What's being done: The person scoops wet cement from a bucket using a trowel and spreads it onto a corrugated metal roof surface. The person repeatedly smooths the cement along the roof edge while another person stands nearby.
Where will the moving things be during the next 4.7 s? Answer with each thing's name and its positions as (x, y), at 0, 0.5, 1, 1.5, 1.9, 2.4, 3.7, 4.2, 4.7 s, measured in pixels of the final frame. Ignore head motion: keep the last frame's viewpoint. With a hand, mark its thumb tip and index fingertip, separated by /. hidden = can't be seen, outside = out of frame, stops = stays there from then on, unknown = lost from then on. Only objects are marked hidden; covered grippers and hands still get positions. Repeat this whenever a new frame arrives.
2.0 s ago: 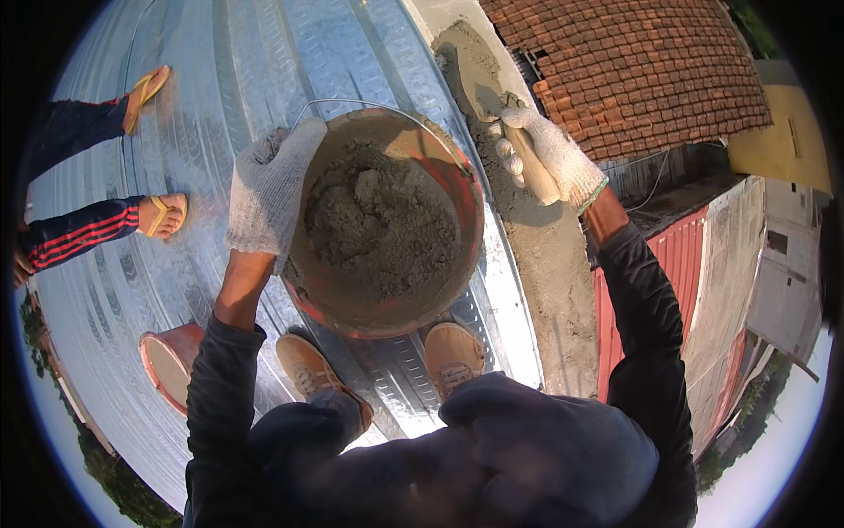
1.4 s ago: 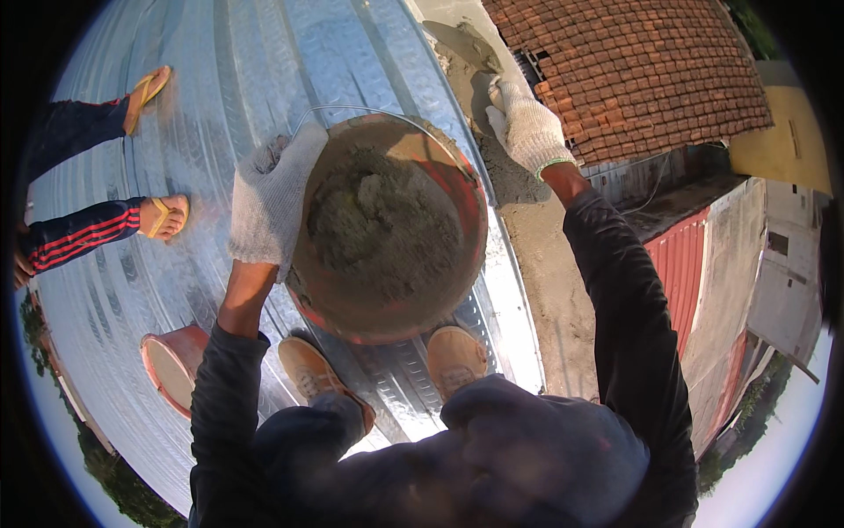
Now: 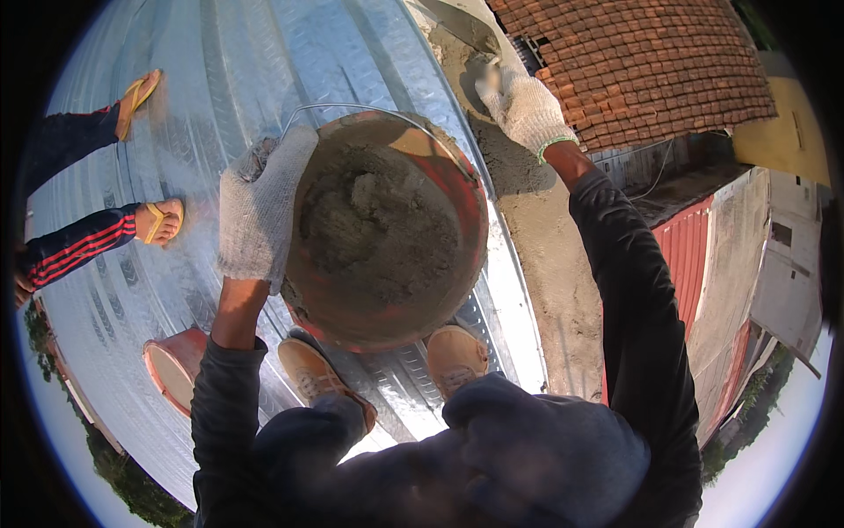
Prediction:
wooden-handled metal trowel: (480, 55) (478, 56) (502, 42) (513, 57) (481, 74) (515, 138) (531, 126) (495, 68) (500, 60)
left hand: (287, 153)/(295, 145) (286, 153)/(298, 146) (291, 152)/(300, 146) (305, 142)/(314, 136) (295, 164)/(300, 145) (302, 136)/(310, 138) (291, 151)/(297, 143) (289, 161)/(294, 147) (301, 148)/(310, 145)
right hand: (481, 88)/(500, 79) (484, 93)/(499, 77) (521, 88)/(528, 74) (524, 101)/(536, 92) (489, 78)/(512, 93) (534, 157)/(555, 165) (556, 145)/(571, 148) (518, 79)/(534, 82) (517, 77)/(537, 84)

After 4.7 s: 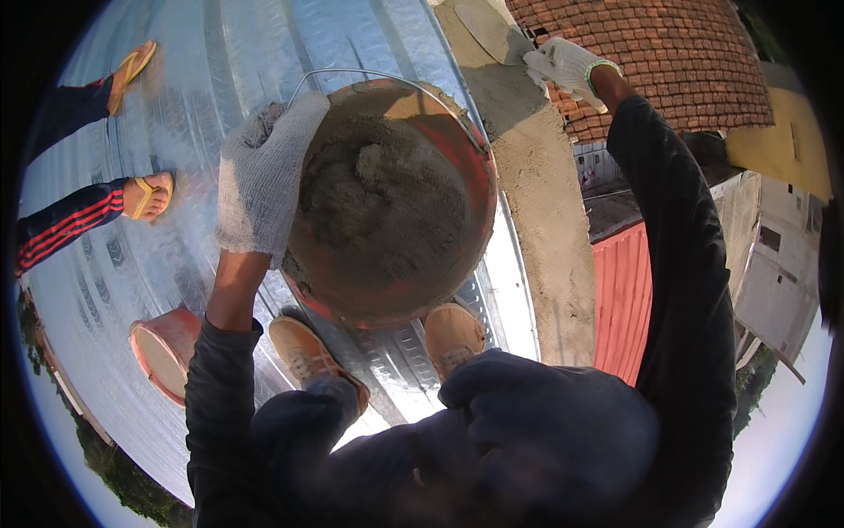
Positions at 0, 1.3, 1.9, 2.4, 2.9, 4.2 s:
orange bucket of wet cement: (388, 203) (382, 200) (388, 200) (424, 238) (437, 244) (355, 197)
wooden-handled metal trowel: (505, 44) (526, 151) (544, 262) (546, 238) (457, 288) (510, 4)
left hand: (308, 113)/(315, 111) (288, 107)/(297, 104) (310, 94)/(320, 102) (421, 132)/(400, 136) (448, 140)/(412, 145) (267, 115)/(281, 120)
right hand: (522, 60)/(540, 69) (543, 170)/(561, 174) (558, 288)/(568, 295) (572, 302)/(583, 283) (488, 335)/(500, 314) (500, 32)/(514, 36)

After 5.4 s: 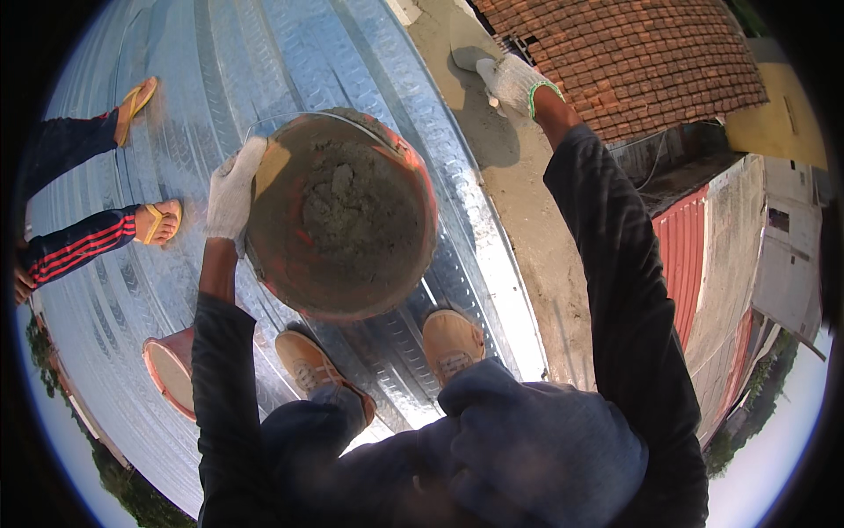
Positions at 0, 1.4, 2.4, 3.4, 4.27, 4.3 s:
orange bucket of wet cement: (340, 214) (403, 220) (422, 218) outside stops
wooden-handled metal trowel: (476, 51) (419, 251) (476, 211) (552, 202) (476, 92) (480, 101)
left hand: (253, 143)/(265, 146) (377, 115)/(363, 119) (427, 119)/(398, 141) outside outside outside
right hand: (473, 74)/(492, 87) (461, 298)/(468, 285) (515, 275)/(524, 254) (538, 224)/(520, 228) (468, 111)/(468, 144) (471, 122)/(474, 154)

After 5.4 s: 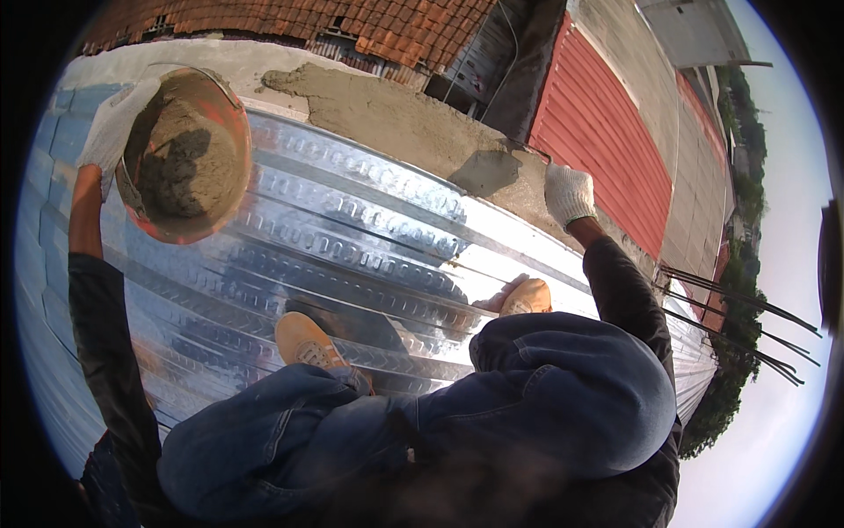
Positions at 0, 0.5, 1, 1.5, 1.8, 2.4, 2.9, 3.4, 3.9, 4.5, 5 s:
orange bucket of wet cement: (185, 156) (182, 158) (186, 158) (177, 159) (171, 159) (174, 155) (180, 152) (169, 157) (156, 173) (158, 164) (165, 165)
wooden-handled metal trowel: (534, 153) (498, 170) (387, 125) (522, 183) (502, 176) (482, 223) (498, 188) (538, 196) (497, 166) (507, 173) (551, 160)
left hand: (150, 85)/(158, 92) (122, 114)/(129, 117) (142, 94)/(149, 98) (135, 94)/(142, 96) (127, 96)/(134, 98) (130, 93)/(136, 97) (129, 89)/(135, 91) (121, 97)/(128, 99) (108, 119)/(116, 121) (111, 110)/(119, 113) (116, 113)/(125, 115)
right hand: (552, 181)/(556, 178) (499, 186)/(488, 205) (394, 147)/(403, 167) (521, 207)/(525, 224) (506, 206)/(513, 219) (507, 239)/(514, 245) (511, 218)/(517, 226) (537, 216)/(543, 232) (495, 186)/(489, 206) (512, 196)/(510, 218) (559, 192)/(564, 188)

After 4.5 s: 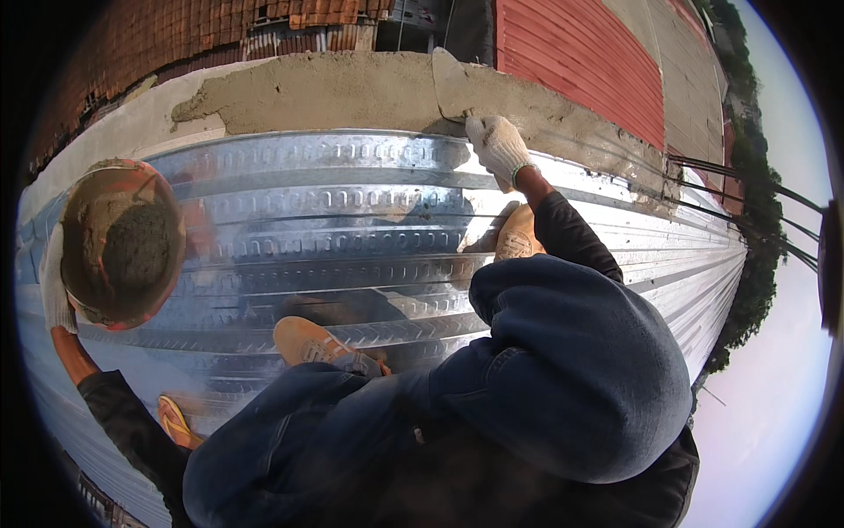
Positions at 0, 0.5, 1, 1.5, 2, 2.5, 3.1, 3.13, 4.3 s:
orange bucket of wet cement: (121, 244) (126, 242) (126, 247) (122, 256) (96, 294) (88, 314) (115, 280) stops
wooden-handled metal trowel: (458, 99) (502, 70) (360, 52) (438, 55) (372, 43) (144, 134) (125, 215) (128, 223) (144, 274)
left hand: (60, 231)/(70, 225) (64, 231)/(74, 225) (64, 235)/(74, 228) (62, 236)/(72, 230) (242, 422)/(226, 398) (223, 440)/(208, 426) (73, 293)/(66, 279) stops
right hand: (471, 122)/(478, 145) (524, 102)/(527, 95) (396, 82)/(396, 64) (467, 81)/(470, 74) (382, 96)/(383, 106) (173, 181)/(193, 183) (152, 210)/(160, 169) (158, 215)/(164, 177) (153, 265)/(179, 227)

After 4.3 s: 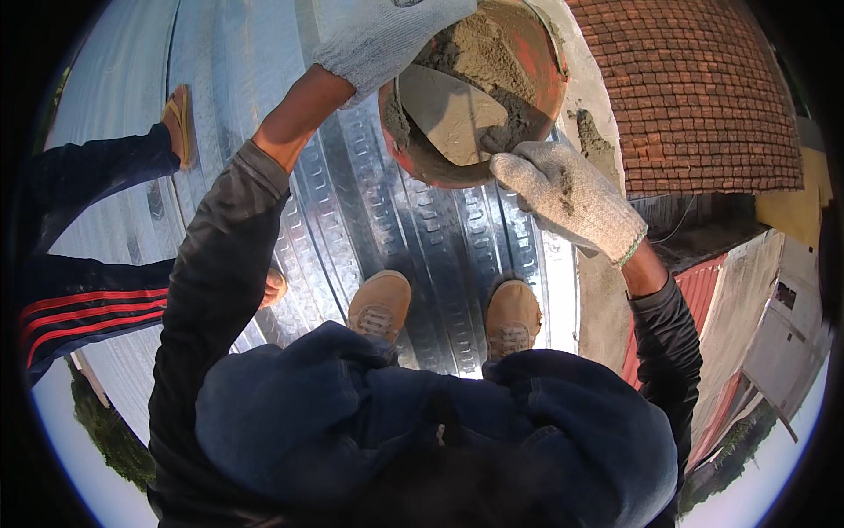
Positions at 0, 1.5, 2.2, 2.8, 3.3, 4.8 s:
orange bucket of wet cement: (472, 92) (431, 69) (427, 77) (446, 75) (459, 88) (446, 79)
wooden-handled metal trowel: (468, 128) (612, 113) (584, 120) (587, 172) (590, 220) (594, 232)
left hand: (465, 4)/outside outside outside outside (425, 5)/(423, 8) outside
right hand: (502, 166)/(525, 183) (602, 164)/(620, 161) (599, 142)/(604, 154) (597, 194)/(610, 205) (600, 245)/(610, 251) (611, 260)/(620, 267)

